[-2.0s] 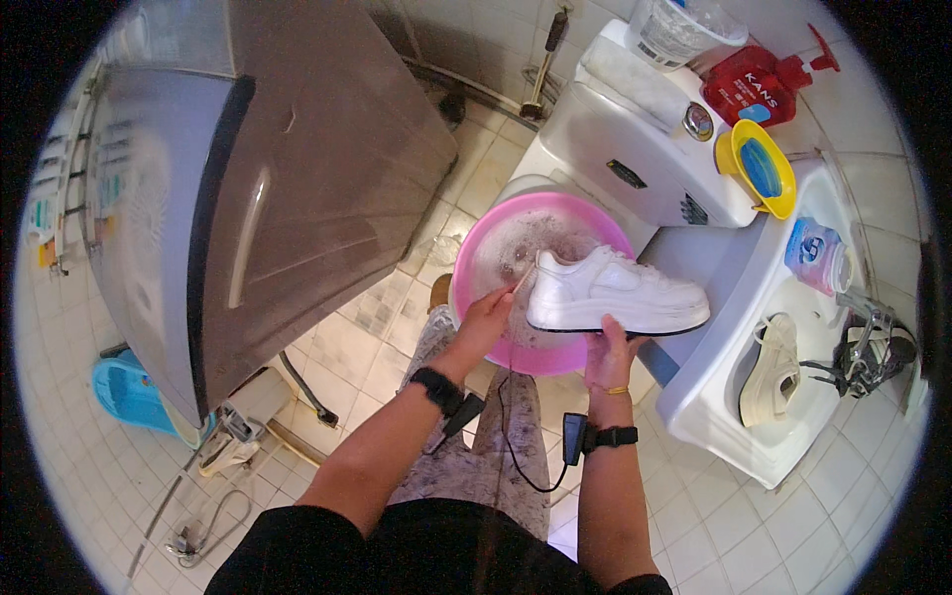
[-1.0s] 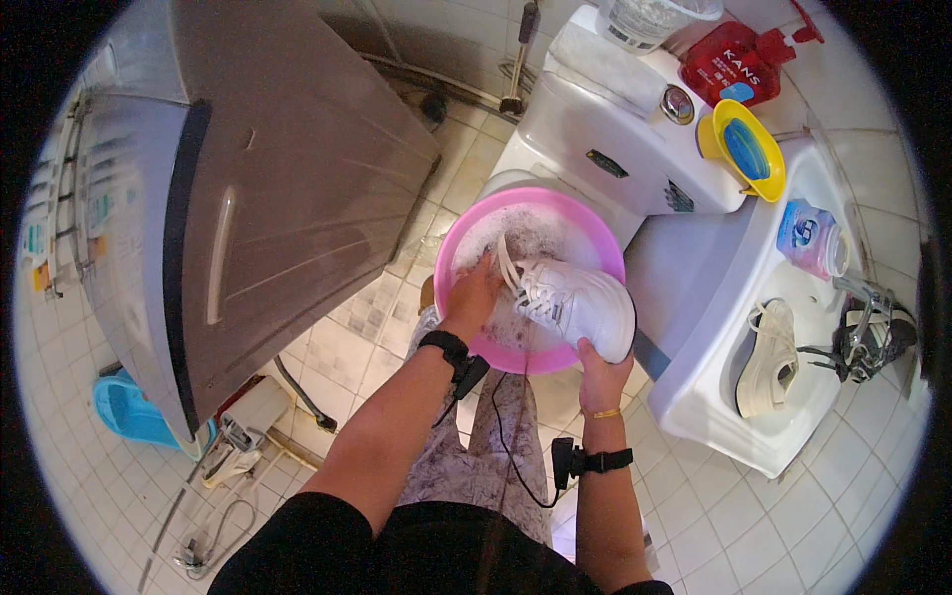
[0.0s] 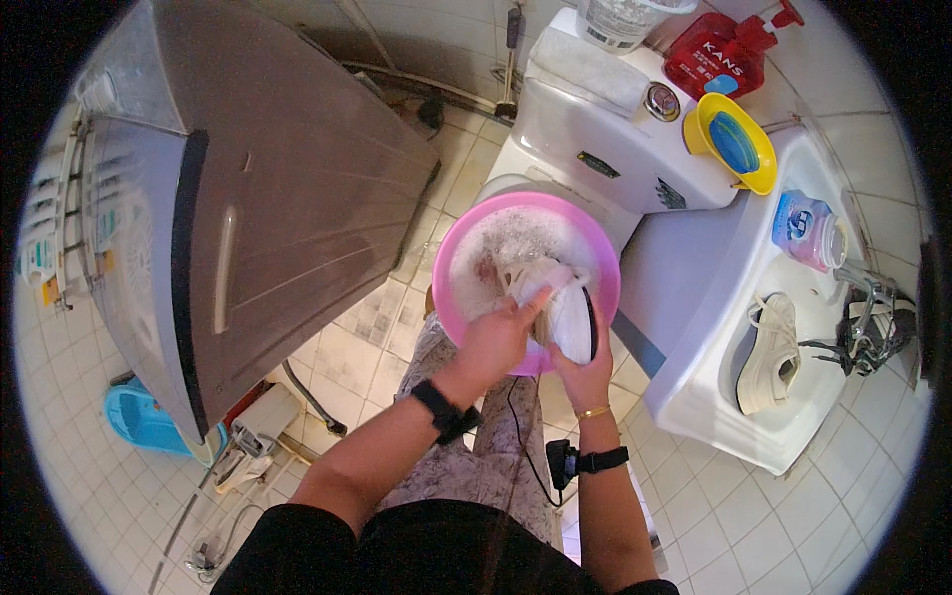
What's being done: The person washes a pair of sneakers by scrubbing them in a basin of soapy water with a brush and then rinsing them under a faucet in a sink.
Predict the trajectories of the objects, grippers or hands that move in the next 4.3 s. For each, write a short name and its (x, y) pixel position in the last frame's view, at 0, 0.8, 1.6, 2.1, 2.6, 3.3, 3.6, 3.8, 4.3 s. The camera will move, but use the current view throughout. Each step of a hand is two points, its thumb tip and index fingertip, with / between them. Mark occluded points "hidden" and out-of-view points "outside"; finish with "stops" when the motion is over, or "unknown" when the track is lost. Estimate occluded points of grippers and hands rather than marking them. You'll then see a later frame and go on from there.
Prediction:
white sneaker with black sole: (558, 308) (534, 318) (581, 353) outside hidden hidden hidden hidden (887, 458)
pale pink scrub brush: (535, 293) hidden (492, 288) (484, 320) (497, 337) (553, 359) (674, 342) (771, 333) (863, 334)
left hand: (522, 326)/(546, 287) (498, 277)/(517, 262) (498, 296)/(496, 308) (508, 335)/(503, 340) (520, 345)/(512, 344) (575, 400)/(567, 362) (677, 392)/(662, 340) (760, 378)/(763, 319) (850, 352)/(855, 328)
right hand: (554, 345)/(592, 299) (538, 367)/(526, 333) (554, 379)/(542, 357) (562, 441)/(537, 433) (594, 438)/(586, 436) (787, 484)/(828, 460) (845, 421)/(860, 395) (824, 354)/(827, 329) (775, 281)/(769, 270)

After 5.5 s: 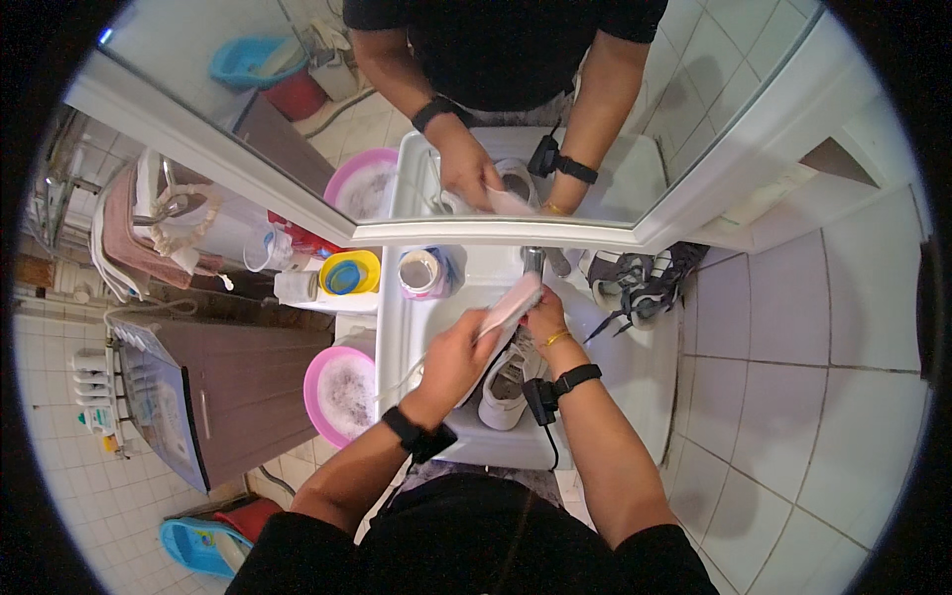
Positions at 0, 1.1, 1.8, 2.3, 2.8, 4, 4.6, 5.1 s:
white sneaker with black sole: (510, 381) (540, 365) (544, 353) (542, 350) (538, 361) (538, 337) (538, 347) (557, 352)
pale pink scrub brush: (510, 305) (524, 333) (563, 336) (522, 310) (549, 324) (516, 302) (518, 322) (534, 328)
left hand: (503, 332)/(494, 319) (513, 347)/(518, 327) (544, 360)/(568, 326) (524, 325)/(523, 290) (528, 346)/(535, 317) (516, 319)/(511, 290) (516, 344)/(518, 324) (526, 350)/(526, 326)
right hand: (521, 294)/(519, 287) (538, 367)/(575, 358) (542, 362)/(579, 338) (527, 360)/(575, 335) (544, 336)/(566, 317) (542, 340)/(569, 310) (532, 342)/(556, 314) (558, 361)/(574, 331)

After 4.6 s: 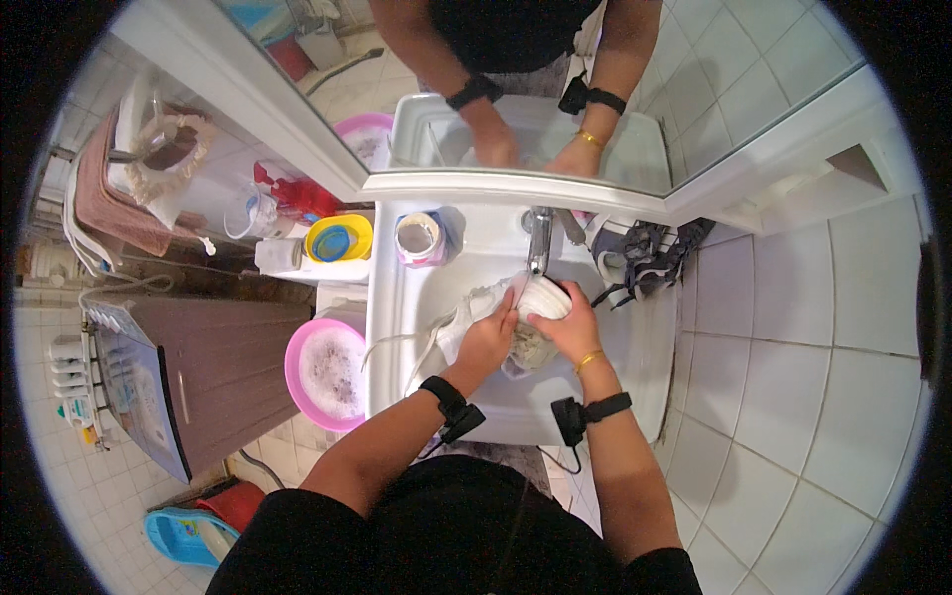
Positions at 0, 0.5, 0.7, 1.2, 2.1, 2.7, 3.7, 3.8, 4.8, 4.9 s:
white sneaker with black sole: (538, 318) (553, 326) (542, 329) (539, 338) (522, 298) (532, 306) (538, 290) (539, 288) (550, 336) (550, 341)
pale pink scrub brush: (515, 293) (533, 299) (517, 306) (529, 314) (514, 301) (521, 298) (530, 294) (531, 292) (522, 284) (524, 289)
left hand: (514, 315)/(514, 294) (525, 321)/(523, 297) (518, 321)/(516, 300) (512, 329)/(522, 307) (518, 308)/(521, 288) (523, 306)/(525, 286) (528, 306)/(529, 286) (531, 305)/(531, 285) (521, 291)/(520, 272) (520, 301)/(520, 279)
right hand: (532, 313)/(555, 285) (558, 333)/(574, 303) (547, 336)/(566, 302) (522, 349)/(565, 299) (527, 313)/(551, 272) (532, 328)/(561, 288) (562, 286)/(567, 263) (565, 285)/(570, 263) (565, 356)/(597, 319) (561, 338)/(597, 318)

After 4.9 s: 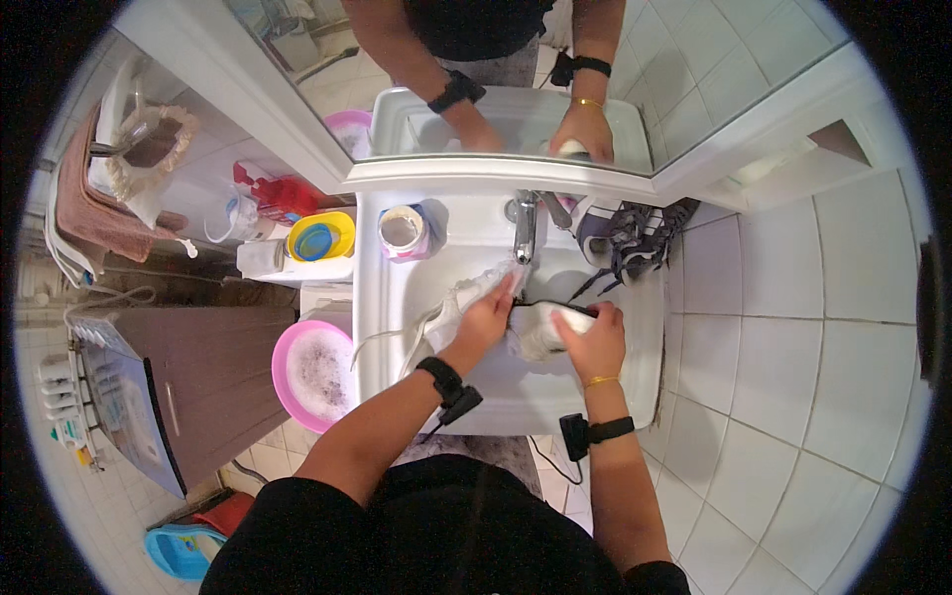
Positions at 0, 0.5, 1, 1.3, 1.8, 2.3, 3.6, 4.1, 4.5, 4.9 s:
white sneaker with black sole: (464, 303) (464, 303) (494, 305) (518, 297) (524, 282) (507, 286) (506, 288) (518, 285) (501, 278) (501, 278)
white sneaker with black sole: (550, 329) (568, 335) (576, 339) stops
pale pink scrub brush: (513, 280) (492, 264) (479, 284) (506, 280) (504, 274) (540, 282) (530, 286) (523, 286) (479, 312) (488, 313)
left hand: (510, 292)/(510, 270) (496, 302)/(492, 260) (486, 324)/(469, 292) (492, 319)/(491, 274) (501, 298)/(497, 260) (526, 308)/(542, 278) (498, 314)/(516, 276) (496, 322)/(514, 282) (467, 351)/(462, 313) (493, 321)/(492, 304)
right hand: (554, 327)/(589, 306) (630, 323)/(627, 343) (577, 329)/(593, 305) (541, 340)/(551, 320) (544, 281)/(571, 261) (540, 301)/(566, 276) (565, 288)/(567, 283) (556, 298)/(571, 273) (515, 277)/(518, 273) (519, 258)/(516, 255)

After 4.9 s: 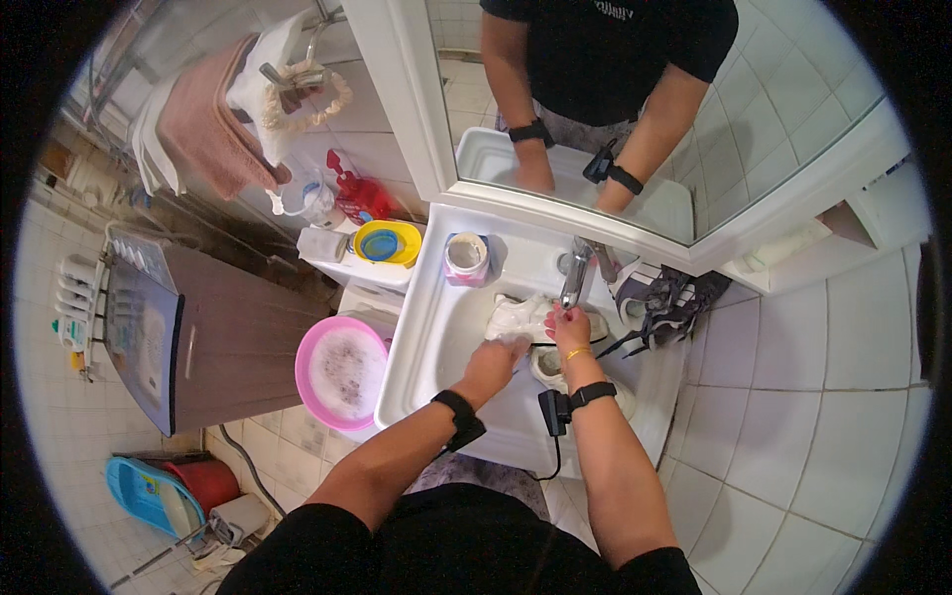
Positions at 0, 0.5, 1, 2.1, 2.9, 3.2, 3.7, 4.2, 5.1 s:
round blue lid: (379, 244) (379, 244) (379, 244) (401, 235) (470, 256) (469, 251) (470, 255) (476, 255) (517, 250)
blue and pink plastic jar: (467, 259) (467, 259) (467, 259) (467, 259) (475, 273) hidden hidden hidden (516, 273)
left hand: (518, 358)/(521, 343) (562, 309)/(564, 318) (507, 348)/(510, 344) (386, 241)/(385, 239) (471, 241)/(466, 225) (467, 274)/(473, 231) (471, 270)/(484, 249) (460, 269)/(468, 240) (505, 275)/(519, 229)
right hand: (554, 306)/(552, 303) (568, 308)/(544, 313) (525, 328)/(532, 329) (476, 303)/(510, 265) (455, 290)/(496, 244) (460, 291)/(493, 245) (457, 291)/(490, 245) (458, 286)/(490, 245) (494, 283)/(537, 262)

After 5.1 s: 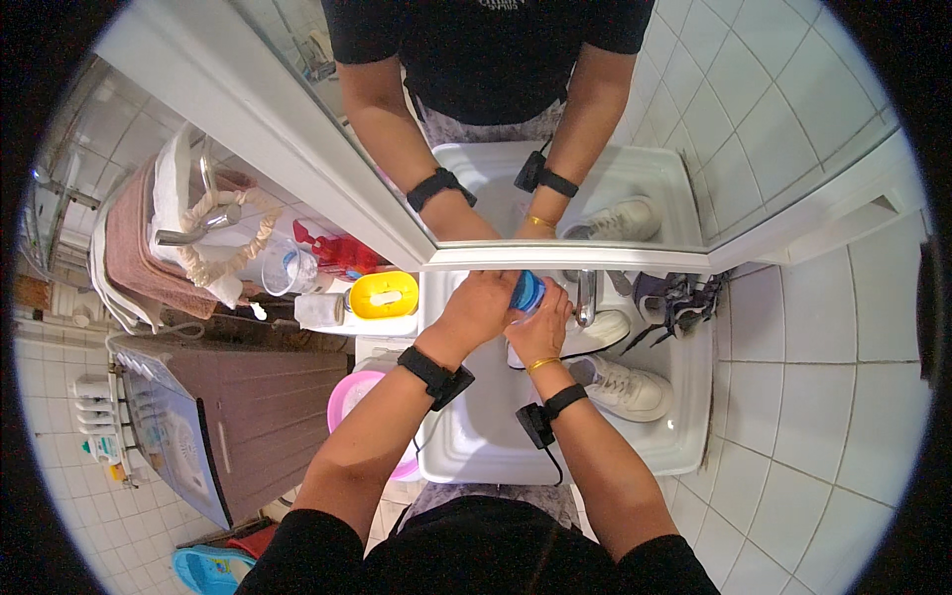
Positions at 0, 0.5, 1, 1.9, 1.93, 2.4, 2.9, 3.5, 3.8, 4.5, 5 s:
white sneaker with black sole: (583, 333) (583, 333) (583, 333) (563, 333) (564, 332) (564, 336) (575, 351) (585, 371) (596, 376) (595, 364) (632, 366)
pale pink scrub brush: hidden hidden (530, 403) (541, 371) (542, 370) (529, 373) (535, 342) (520, 341) (589, 355) (647, 389) (663, 383)
round blue lid: (525, 290) (531, 280) (530, 271) stops
blue and pink plastic jar: (528, 303) (534, 294) (532, 282) stops
left hand: (516, 304)/(518, 254) (509, 321)/(507, 281) (469, 315)/(471, 294) (545, 386)/(528, 377) (546, 386)/(530, 378) (538, 385)/(519, 375) (543, 347)/(528, 331) (534, 343)/(515, 341) (573, 373)/(563, 344) (632, 386)/(643, 366) (555, 311)/(570, 320)
right hand: (506, 310)/(544, 278) (511, 299)/(561, 276) (541, 339)/(554, 313) (601, 328)/(629, 323) (602, 325)/(629, 323) (599, 329)/(627, 327) (595, 369)/(619, 343) (601, 393)/(621, 364) (609, 393)/(621, 367) (633, 380)/(647, 363) (649, 382)/(669, 366)

